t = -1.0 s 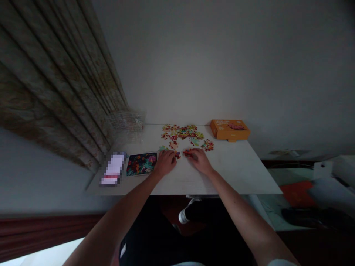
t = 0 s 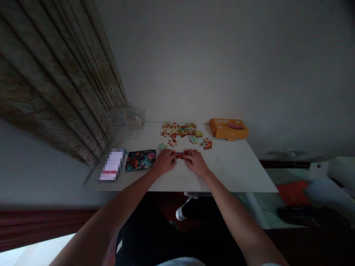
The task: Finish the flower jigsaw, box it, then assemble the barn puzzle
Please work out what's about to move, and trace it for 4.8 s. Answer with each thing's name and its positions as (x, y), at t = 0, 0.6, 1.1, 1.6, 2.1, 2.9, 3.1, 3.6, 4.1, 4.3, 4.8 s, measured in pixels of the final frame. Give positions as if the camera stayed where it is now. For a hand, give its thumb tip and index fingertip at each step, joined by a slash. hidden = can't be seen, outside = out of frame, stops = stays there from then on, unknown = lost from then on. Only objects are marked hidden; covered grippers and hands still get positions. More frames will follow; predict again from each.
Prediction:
red and white puzzle piece: hidden hidden hidden hidden hidden (187, 125) (187, 125) (184, 135) (176, 150) (178, 150) (174, 152)
left hand: (174, 159)/(179, 156) (181, 166)/(185, 160) (180, 166)/(185, 162) (180, 164)/(184, 161) (186, 132)/(189, 127) (186, 128)/(184, 126) (186, 128)/(186, 124) (182, 139)/(182, 138) (172, 152)/(174, 151) (173, 161)/(175, 154) (176, 168)/(178, 164)
right hand: (185, 159)/(180, 156) (192, 153)/(188, 152) (191, 134)/(192, 131) (191, 136)/(192, 134) (191, 135)/(193, 133) (195, 135)/(194, 132) (194, 134)/(195, 133) (193, 135)/(193, 133) (176, 150)/(175, 147) (179, 149)/(177, 146) (176, 150)/(174, 147)

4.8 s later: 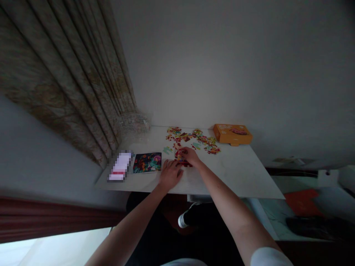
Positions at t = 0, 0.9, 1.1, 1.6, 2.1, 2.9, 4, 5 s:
red barn roof puzzle piece: hidden hidden hidden hidden (178, 137) (196, 149) stops
pink and red puzzle piece: hidden hidden hidden hidden hidden hidden (188, 137) (198, 148)
left hand: (181, 170)/(182, 167) (181, 170)/(185, 167) (181, 167)/(183, 163) (181, 141)/(176, 138) (178, 141)/(176, 134) (193, 148)/(195, 142) (186, 135)/(185, 130) (184, 175)/(189, 170)
right hand: (180, 154)/(179, 151) (196, 150)/(196, 145) (196, 150)/(196, 149) (197, 149)/(198, 149) (196, 149)/(198, 149) (199, 148)/(197, 147) stops

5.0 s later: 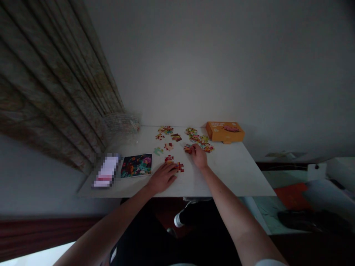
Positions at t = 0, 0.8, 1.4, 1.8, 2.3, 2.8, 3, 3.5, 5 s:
red barn roof puzzle piece: (188, 149) (177, 158) stops
pink and red puzzle piece: (190, 148) (187, 151) (187, 151) (187, 151) (188, 150) (185, 162) stops
left hand: (175, 177)/(180, 171) (175, 176)/(180, 174) (176, 176)/(180, 167) (176, 175)/(179, 167) (179, 173)/(183, 166) (180, 173)/(183, 167) (179, 173)/(183, 167) (180, 172)/(184, 167) (187, 173)/(189, 165)
right hand: (192, 147)/(190, 147) (180, 157)/(178, 157) (178, 159)/(176, 159) (186, 156)/(184, 153) (187, 153)/(188, 148) (185, 166)/(184, 161) (186, 165)/(183, 160) (184, 166)/(181, 161) (190, 151)/(186, 147)

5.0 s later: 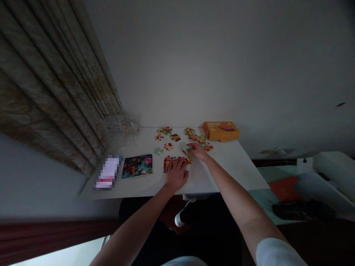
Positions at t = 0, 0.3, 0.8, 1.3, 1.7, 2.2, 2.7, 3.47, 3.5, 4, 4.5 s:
left hand: (187, 171)/(188, 164) (187, 171)/(188, 163) (187, 171)/(188, 164) (185, 171)/(187, 163) (182, 158)/(183, 159) (188, 137)/(190, 132) (191, 132)/(189, 129) (190, 135)/(190, 132) (188, 135)/(188, 132) (181, 135)/(180, 130) (181, 136)/(180, 131)
right hand: (189, 151)/(185, 146) (185, 153)/(182, 150) (185, 154)/(182, 151) (187, 161)/(183, 157) (187, 160)/(183, 158) (197, 153)/(196, 152) stops

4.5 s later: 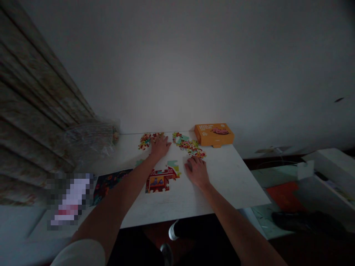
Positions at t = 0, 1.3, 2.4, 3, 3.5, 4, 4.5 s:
red and green puzzle piece: hidden hidden (180, 151) (179, 168) (184, 166) (178, 183) (176, 184)
left hand: (170, 143)/(168, 138) (178, 154)/(184, 149) (180, 154)/(183, 149) (170, 174)/(173, 168) (162, 193)/(167, 184) (164, 195)/(171, 187) (165, 195)/(170, 186)
right hand: (187, 164)/(187, 162) (189, 160)/(193, 155) (189, 160)/(192, 154) (185, 168)/(183, 169) (187, 168)/(192, 172) (180, 182)/(186, 189) (181, 184)/(186, 190)

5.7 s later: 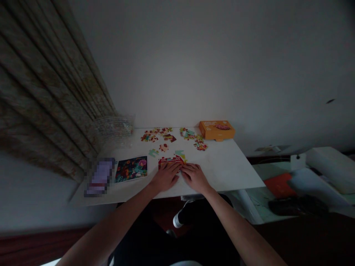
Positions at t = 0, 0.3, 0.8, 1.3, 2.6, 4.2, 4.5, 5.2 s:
yellow and red puzzle piece: (201, 146) (201, 146) (202, 146) (201, 149) (190, 165) (191, 167) (191, 167) hidden
teal and red puzzle piece: hidden hidden hidden (199, 146) (199, 146) hidden (199, 150) (169, 154)
left hand: (177, 176)/(183, 167) (178, 176)/(183, 166) (178, 176)/(183, 167) (178, 176)/(184, 168) (183, 175)/(187, 169) (184, 175)/(189, 169) (184, 173)/(188, 166) (169, 157)/(170, 152)
right hand: (183, 173)/(178, 169) (191, 161)/(189, 159) (200, 147)/(203, 141) (198, 151)/(198, 150) (192, 167)/(193, 165) unknown

